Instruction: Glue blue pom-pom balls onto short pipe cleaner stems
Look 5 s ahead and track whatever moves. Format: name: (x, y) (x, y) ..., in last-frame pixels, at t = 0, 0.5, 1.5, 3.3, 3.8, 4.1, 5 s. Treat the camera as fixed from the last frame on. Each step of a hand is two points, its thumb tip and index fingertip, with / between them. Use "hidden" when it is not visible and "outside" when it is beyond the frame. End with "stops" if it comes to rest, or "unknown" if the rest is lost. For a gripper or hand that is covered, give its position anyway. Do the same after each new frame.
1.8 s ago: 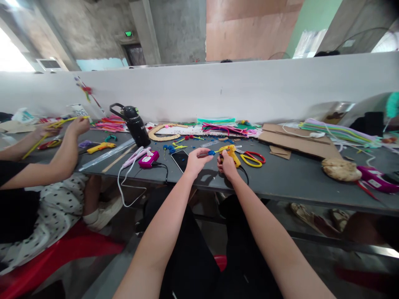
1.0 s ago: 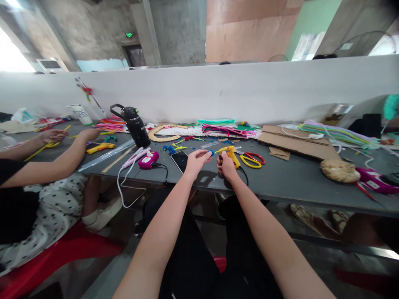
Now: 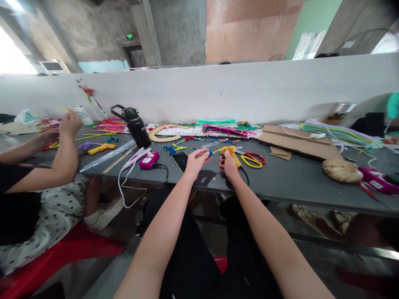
blue pom-pom on a short pipe cleaner stem: (210, 154) (210, 153) (209, 153) (233, 168) (232, 170) (234, 166) (239, 166)
small dark lighter: (223, 159) (221, 159) (224, 159) (272, 165) (263, 167) (260, 166) (252, 164)
left hand: (210, 152)/(209, 150) (214, 156)/(210, 151) (210, 150)/(210, 154) (234, 170)/(232, 167) (235, 171)/(232, 168) (238, 169)/(234, 162) (240, 170)/(236, 163)
right hand: (226, 149)/(222, 162) (224, 150)/(221, 163) (228, 149)/(223, 161) (266, 160)/(263, 164) (265, 158)/(260, 171) unknown

